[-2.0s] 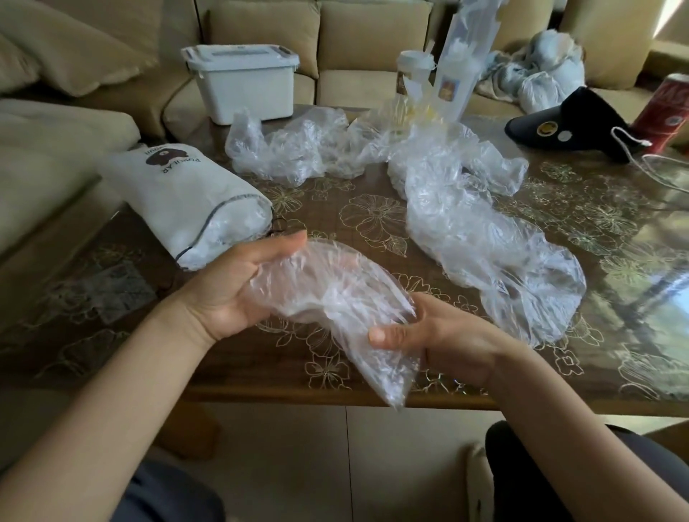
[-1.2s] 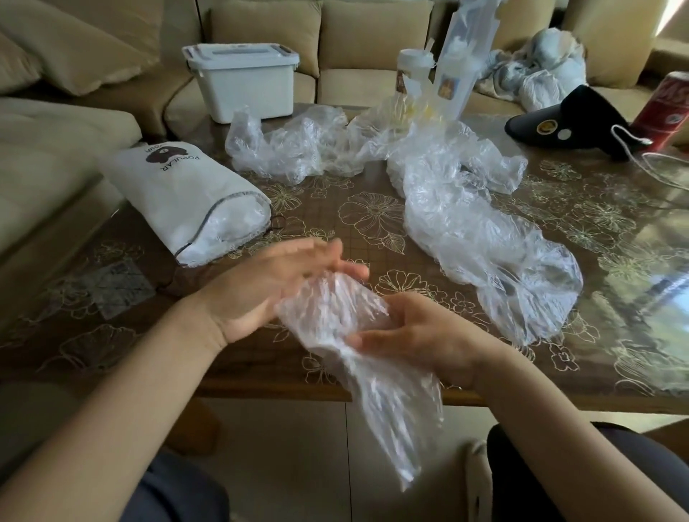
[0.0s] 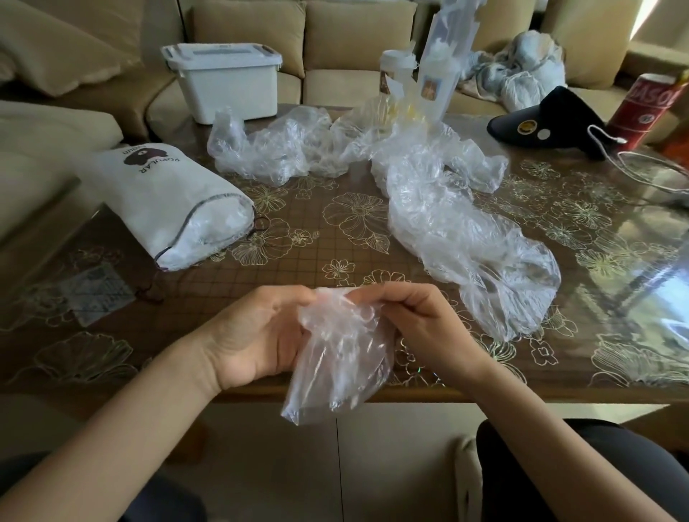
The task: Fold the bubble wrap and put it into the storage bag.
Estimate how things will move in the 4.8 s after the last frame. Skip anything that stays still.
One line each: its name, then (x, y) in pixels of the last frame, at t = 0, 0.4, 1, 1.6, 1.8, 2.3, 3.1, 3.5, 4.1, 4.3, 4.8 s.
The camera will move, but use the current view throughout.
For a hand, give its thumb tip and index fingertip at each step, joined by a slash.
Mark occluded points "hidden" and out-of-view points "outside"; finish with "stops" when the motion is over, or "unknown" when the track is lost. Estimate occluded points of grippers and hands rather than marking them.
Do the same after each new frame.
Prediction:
clear plastic elastic cover: (339, 353) (338, 341) (333, 328) (363, 309) (352, 317) (352, 314) (342, 336) (339, 330) (249, 266) (246, 255) (181, 231)
white drawstring bag with bear logo: (167, 203) (167, 203) (167, 203) (167, 203) (167, 203) (167, 203) (167, 203) (167, 203) (167, 203) (167, 203) (139, 192)
left hand: (335, 303)/(369, 303) (319, 343)/(337, 327) (326, 331)/(337, 310) (382, 341)/(365, 309) (351, 319)/(347, 304) (350, 330)/(344, 316) (328, 321)/(346, 328) (334, 339)/(336, 319) (237, 275)/(234, 254) (179, 260)/(185, 247) (168, 239)/(140, 183)
right hand: (379, 300)/(344, 303) (375, 344)/(357, 267) (360, 340)/(345, 333) (376, 314)/(391, 325) (370, 305)/(377, 304) (354, 318)/(358, 305) (349, 336)/(333, 337) (352, 345)/(337, 359) (254, 263)/(260, 265) (253, 248)/(259, 249) (182, 230)/(183, 227)

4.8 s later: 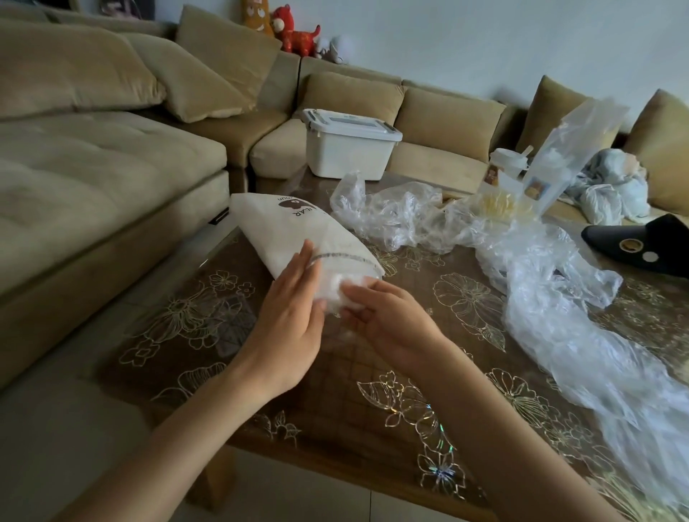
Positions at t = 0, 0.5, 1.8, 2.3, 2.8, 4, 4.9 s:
clear plastic elastic cover: (641, 430) (641, 430) (587, 358) (538, 442) (450, 385) (451, 391) (449, 382)
white drawstring bag with bear logo: (301, 241) (296, 250) (305, 264) stops
left hand: (323, 293)/(318, 238) (307, 323)/(312, 274) (672, 419)/(558, 352) (605, 393)/(619, 408) (409, 352)/(416, 343) (511, 469)/(504, 476) (435, 389)/(433, 412)
right hand: (337, 287)/(340, 285) (323, 296)/(305, 294) outside outside (539, 386)/(526, 380) (498, 470)/(503, 393) (515, 410)/(520, 423)

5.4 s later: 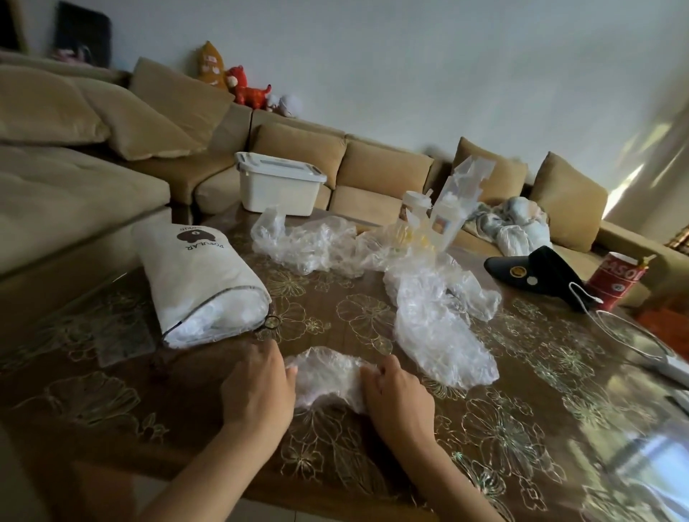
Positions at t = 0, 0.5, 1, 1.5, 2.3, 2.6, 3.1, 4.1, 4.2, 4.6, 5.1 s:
clear plastic elastic cover: (326, 379) (342, 372) (309, 380) (304, 390) (294, 360) (304, 361) (323, 360) (279, 323) (277, 318) (256, 341) hidden
left hand: (296, 347)/(278, 342) (318, 328)/(323, 339) (302, 334)/(307, 346) (257, 317)/(279, 345) (297, 362)/(308, 359) (293, 385)/(309, 352) (326, 382)/(333, 357) (260, 336)/(275, 338) (251, 333)/(265, 333) (206, 374)/(217, 328) (206, 345)/(221, 317)
right hand: (369, 358)/(376, 368) (347, 316)/(353, 284) (307, 333)/(316, 343) (325, 349)/(302, 354) (300, 389)/(292, 368) (309, 356)/(319, 376) (312, 357)/(335, 334) (264, 325)/(255, 340) (265, 321)/(262, 333) (253, 341)/(260, 344) (228, 315)/(228, 317)

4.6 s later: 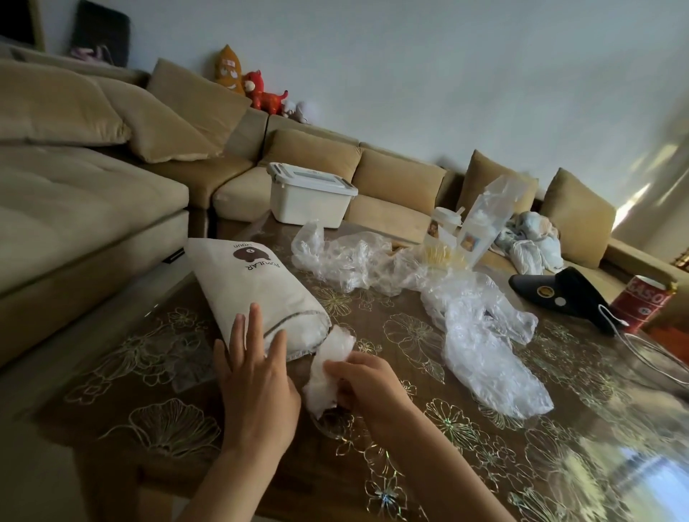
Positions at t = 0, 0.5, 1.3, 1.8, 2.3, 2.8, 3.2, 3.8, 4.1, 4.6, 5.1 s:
clear plastic elastic cover: (497, 373) (497, 373) (497, 373) (497, 373) (507, 373) (499, 413) (504, 414) (413, 412) (423, 448) (405, 423) (402, 450)
white drawstring bag with bear logo: (261, 296) (255, 295) (244, 302) (244, 308) stops
left hand: (276, 401)/(284, 353) (279, 371)/(289, 341) (289, 393)/(293, 363) (400, 374)/(418, 358) (466, 370)/(463, 368) (468, 382)/(463, 381) (444, 361)/(457, 371) (361, 376)/(375, 344) (384, 380)/(401, 361) (346, 368)/(361, 370) (407, 400)/(392, 353)
right hand: (322, 367)/(331, 372) (288, 338)/(291, 340) (362, 333)/(350, 329) (450, 374)/(458, 376) (518, 363)/(535, 340) (497, 382)/(487, 385) (539, 384)/(510, 378) (457, 431)/(455, 420) (432, 372)/(437, 393) (441, 361)/(443, 373) (399, 408)/(399, 368)

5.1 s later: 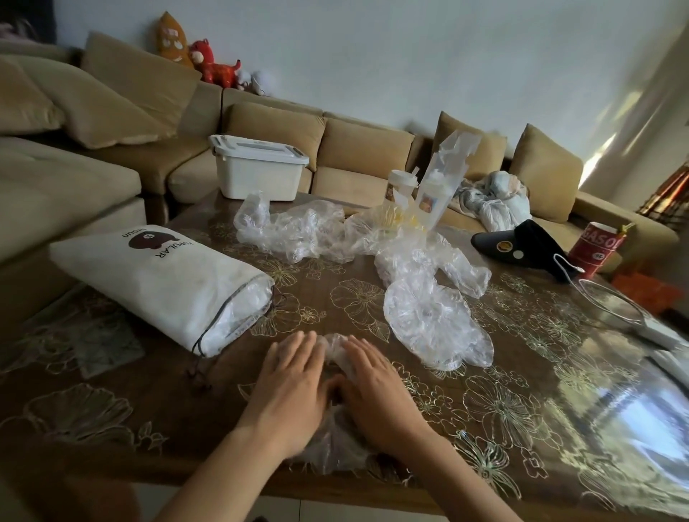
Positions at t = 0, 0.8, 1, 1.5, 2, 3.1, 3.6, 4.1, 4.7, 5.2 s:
clear plastic elastic cover: (334, 409) (329, 407) (332, 384) (329, 368) (329, 368) (339, 368) (336, 375) (330, 350) (340, 409) (327, 399)
left hand: (337, 360)/(325, 316) (301, 387)/(320, 384) (337, 394)/(326, 390) (295, 341)/(289, 365) (294, 322)/(284, 337) (316, 341)/(318, 316) (335, 345)/(321, 331) (325, 323)/(316, 334) (323, 360)/(321, 358) (297, 308)/(336, 341)
right hand: (332, 369)/(335, 330) (315, 503)/(319, 419) (342, 421)/(330, 418) (352, 374)/(360, 383) (358, 335)/(382, 373) (359, 347)/(353, 339) (351, 375)/(351, 330) (409, 355)/(409, 353) (335, 354)/(324, 366) (339, 368)/(331, 372)

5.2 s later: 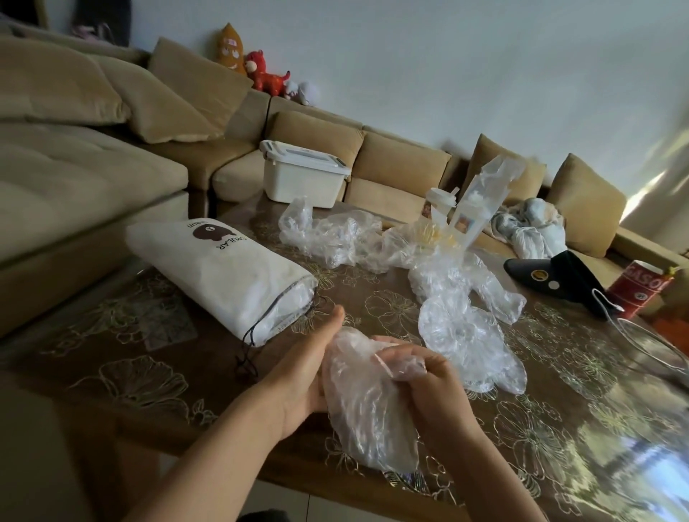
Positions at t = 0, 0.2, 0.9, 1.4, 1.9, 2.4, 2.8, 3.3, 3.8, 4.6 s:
clear plastic elastic cover: (369, 400) (366, 390) (360, 353) (370, 351) (372, 355) (368, 361) (356, 342) (349, 340) (280, 305) hidden
white drawstring bag with bear logo: (226, 277) (226, 277) (226, 277) (226, 277) (226, 277) (226, 277) (226, 277) (226, 277) (222, 266) (211, 276)
left hand: (347, 311)/(379, 346) (385, 361)/(384, 359) (356, 358)/(364, 348) (410, 340)/(390, 343) (357, 352)/(354, 353) (367, 350)/(377, 366) (356, 324)/(362, 334) (303, 344)/(301, 325) (271, 320)/(263, 264) (240, 379)/(252, 356)
right hand: (380, 373)/(375, 375) (380, 363)/(361, 354) (368, 378)/(359, 366) (379, 366)/(380, 365) (381, 358)/(392, 357) (370, 359)/(369, 345) (371, 366)/(368, 350) (354, 338)/(354, 339) (270, 311)/(259, 303) (304, 339)/(297, 330)

